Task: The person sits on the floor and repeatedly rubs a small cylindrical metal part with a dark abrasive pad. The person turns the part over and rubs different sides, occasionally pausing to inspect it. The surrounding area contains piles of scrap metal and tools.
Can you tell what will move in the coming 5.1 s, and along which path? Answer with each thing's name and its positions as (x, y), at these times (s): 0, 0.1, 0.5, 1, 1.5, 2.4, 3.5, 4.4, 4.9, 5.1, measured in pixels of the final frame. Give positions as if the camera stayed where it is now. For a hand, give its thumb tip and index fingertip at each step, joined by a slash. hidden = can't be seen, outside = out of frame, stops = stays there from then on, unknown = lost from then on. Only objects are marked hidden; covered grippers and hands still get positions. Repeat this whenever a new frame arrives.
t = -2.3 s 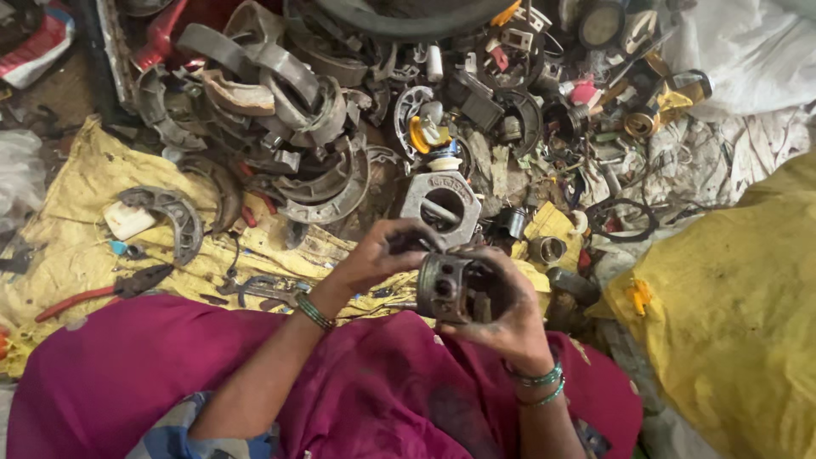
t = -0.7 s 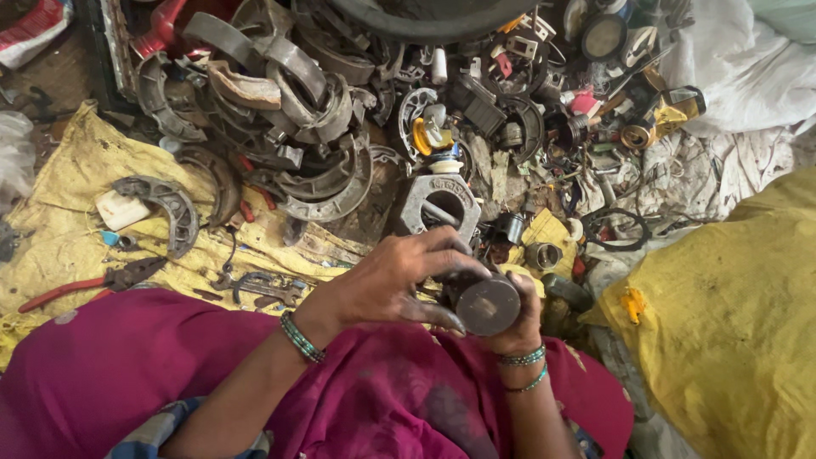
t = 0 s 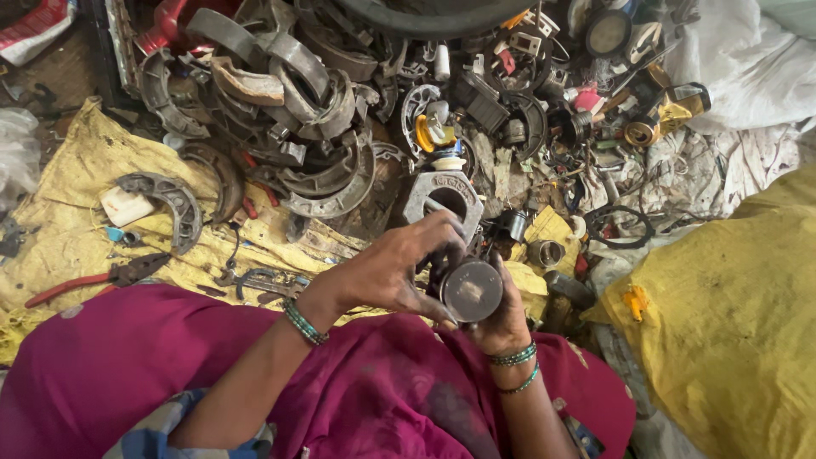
small cylindrical metal piston: (469, 288) (469, 282) (483, 251) (479, 255) (485, 250) (480, 246) (483, 274) (495, 285) stops
left hand: (452, 326)/(461, 247) (449, 320)/(454, 248) (460, 277)/(453, 235) (461, 270)/(459, 224) (470, 273)/(466, 224) (477, 283)/(465, 214) (468, 317)/(487, 263) (473, 300)/(496, 292) (474, 320)/(502, 274) (476, 313)/(492, 278)
right hand: (504, 258)/(472, 254) (500, 254)/(461, 256) (516, 230)/(465, 237) (513, 235)/(462, 242) (526, 239)/(480, 235) (521, 265)/(483, 224) (533, 244)/(485, 217) (563, 292)/(528, 235) (552, 256)/(497, 229) (556, 255)/(501, 229)

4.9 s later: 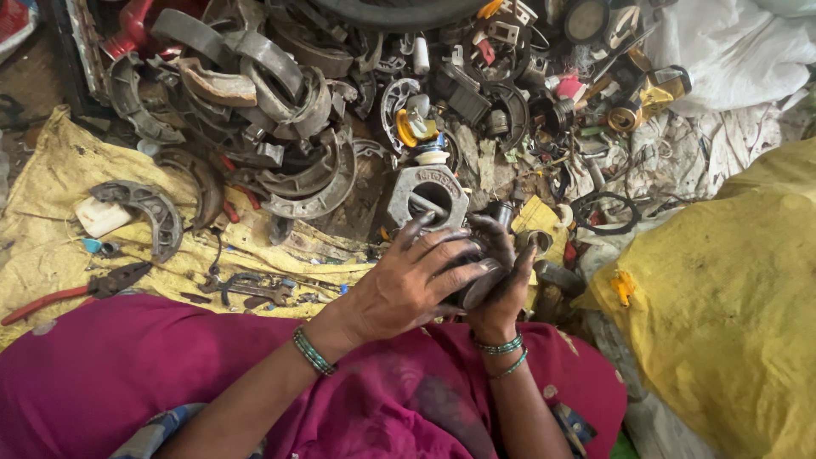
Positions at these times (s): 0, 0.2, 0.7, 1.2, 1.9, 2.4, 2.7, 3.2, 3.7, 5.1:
small cylindrical metal piston: (477, 278) (482, 275) (462, 233) (443, 241) (448, 249) (451, 258) (451, 261) (451, 256) (474, 253) (446, 271)
left hand: (462, 316)/(487, 268) (463, 309)/(477, 273) (444, 246)/(447, 203) (453, 271)/(437, 199) (447, 286)/(452, 220) (444, 292)/(444, 236) (441, 297)/(442, 237) (436, 289)/(447, 239) (453, 274)/(459, 230) (416, 299)/(430, 241)
right hand: (538, 248)/(483, 223) (542, 246)/(486, 223) (480, 263)/(461, 215) (443, 261)/(452, 219) (436, 273)/(471, 216) (431, 289)/(459, 227) (428, 289)/(455, 229) (431, 280)/(450, 228) (446, 276)/(486, 222) (426, 289)/(446, 242)

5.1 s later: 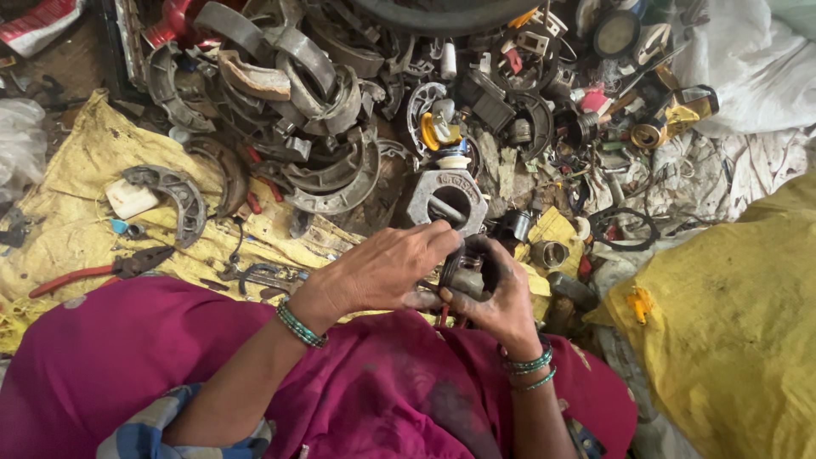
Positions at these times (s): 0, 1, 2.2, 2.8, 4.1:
small cylindrical metal piston: (465, 275) (459, 279) (492, 262) (488, 258) (476, 245)
left hand: (434, 301)/(452, 244) (436, 308)/(459, 250) (453, 280)/(464, 255) (458, 252)/(458, 243) (445, 237)/(447, 222)
right hand: (444, 292)/(466, 246) (445, 295)/(457, 246) (478, 264)/(500, 239) (479, 259)/(498, 242) (458, 261)/(494, 221)

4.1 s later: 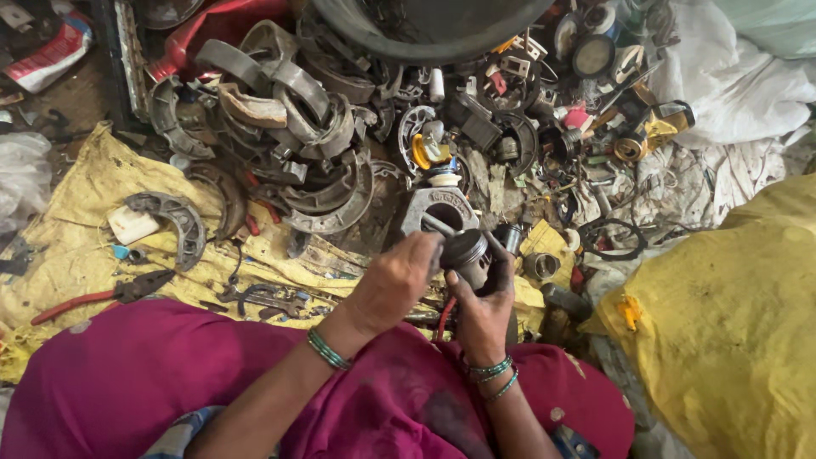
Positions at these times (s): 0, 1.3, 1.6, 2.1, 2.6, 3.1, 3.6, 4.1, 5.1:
small cylindrical metal piston: (467, 258) (469, 261) (458, 267) (439, 281) (491, 241) (470, 252) (451, 271) (442, 268) (446, 277)
left hand: (436, 251)/(438, 237) (433, 261)/(434, 257) (431, 260)/(434, 253) (434, 254)/(440, 241) (439, 150)/(437, 141) (462, 291)/(473, 215) (437, 305)/(457, 243) (445, 297)/(442, 239) (443, 306)/(436, 245)
right hand: (450, 274)/(482, 234) (446, 282)/(496, 249) (443, 285)/(476, 257) (428, 303)/(440, 252) (510, 243)/(494, 242) (501, 245)/(474, 243) (480, 250)/(451, 254) (484, 254)/(452, 249) (459, 265)/(451, 259)

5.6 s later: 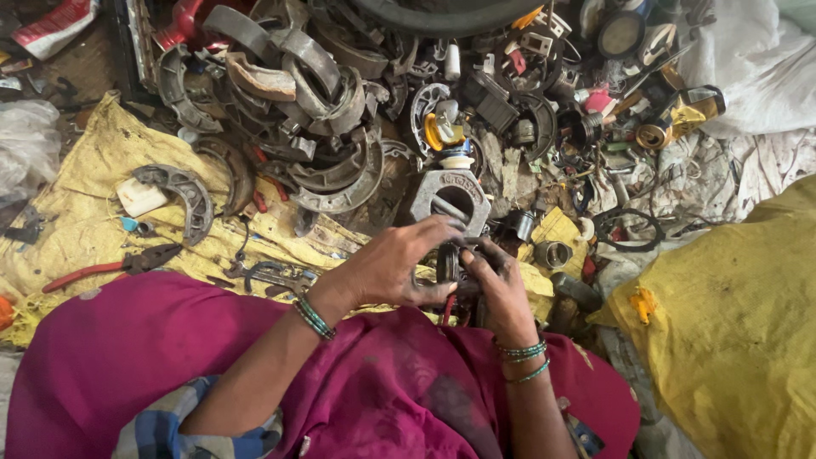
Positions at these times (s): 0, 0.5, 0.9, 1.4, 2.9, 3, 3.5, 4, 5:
small cylindrical metal piston: (459, 265) (463, 271) (475, 286) (479, 293) (461, 269) (459, 270) (458, 259) stops
left hand: (456, 292)/(455, 236) (459, 290)/(458, 252) (452, 283)/(466, 267) (451, 294)/(465, 280) (458, 312)/(463, 239) (458, 313)/(462, 238) (454, 297)/(454, 226) (454, 298)/(452, 224) (444, 277)/(453, 232)
right hand: (467, 255)/(461, 244) (474, 253)/(465, 248) (481, 260)/(469, 252) (477, 275)/(464, 269) (481, 250)/(463, 249) (479, 247)/(463, 246) (503, 239)/(462, 242) (479, 269)/(470, 235) (471, 250)/(471, 236)

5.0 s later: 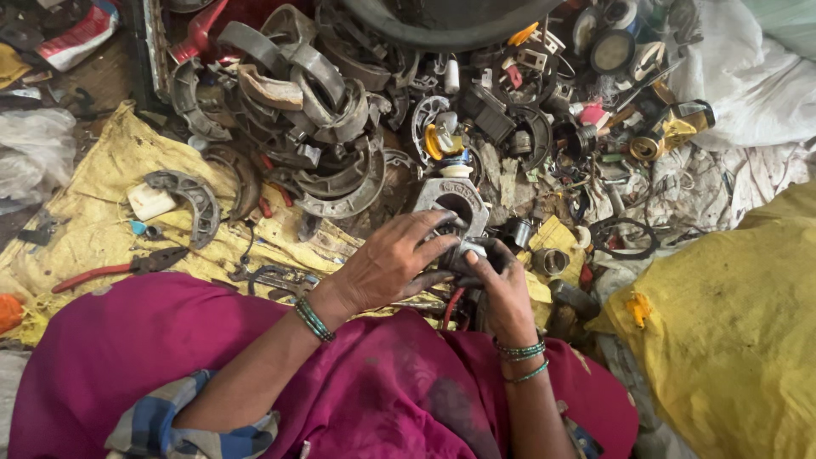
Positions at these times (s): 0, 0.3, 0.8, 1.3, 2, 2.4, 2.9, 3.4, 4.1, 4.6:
small cylindrical metal piston: (463, 258) (456, 262) (457, 259) (459, 251) (461, 253) (454, 258) (500, 244) (477, 241) (466, 248) (467, 263)
left hand: (445, 279)/(454, 235) (442, 288)/(447, 234) (440, 286)/(442, 232) (438, 272)/(451, 225) (430, 220)/(441, 219) (421, 208)/(424, 202) (475, 23)/outside (462, 272)/(473, 205) (457, 265)/(462, 221) (449, 244)/(455, 230)
right hand: (471, 254)/(472, 241) (461, 259)/(462, 247) (465, 253)/(463, 245) (469, 254)/(469, 241) (464, 265)/(477, 247) (471, 276)/(470, 241) (520, 255)/(517, 231) (478, 260)/(489, 221) (476, 271)/(485, 226) (473, 285)/(482, 232)

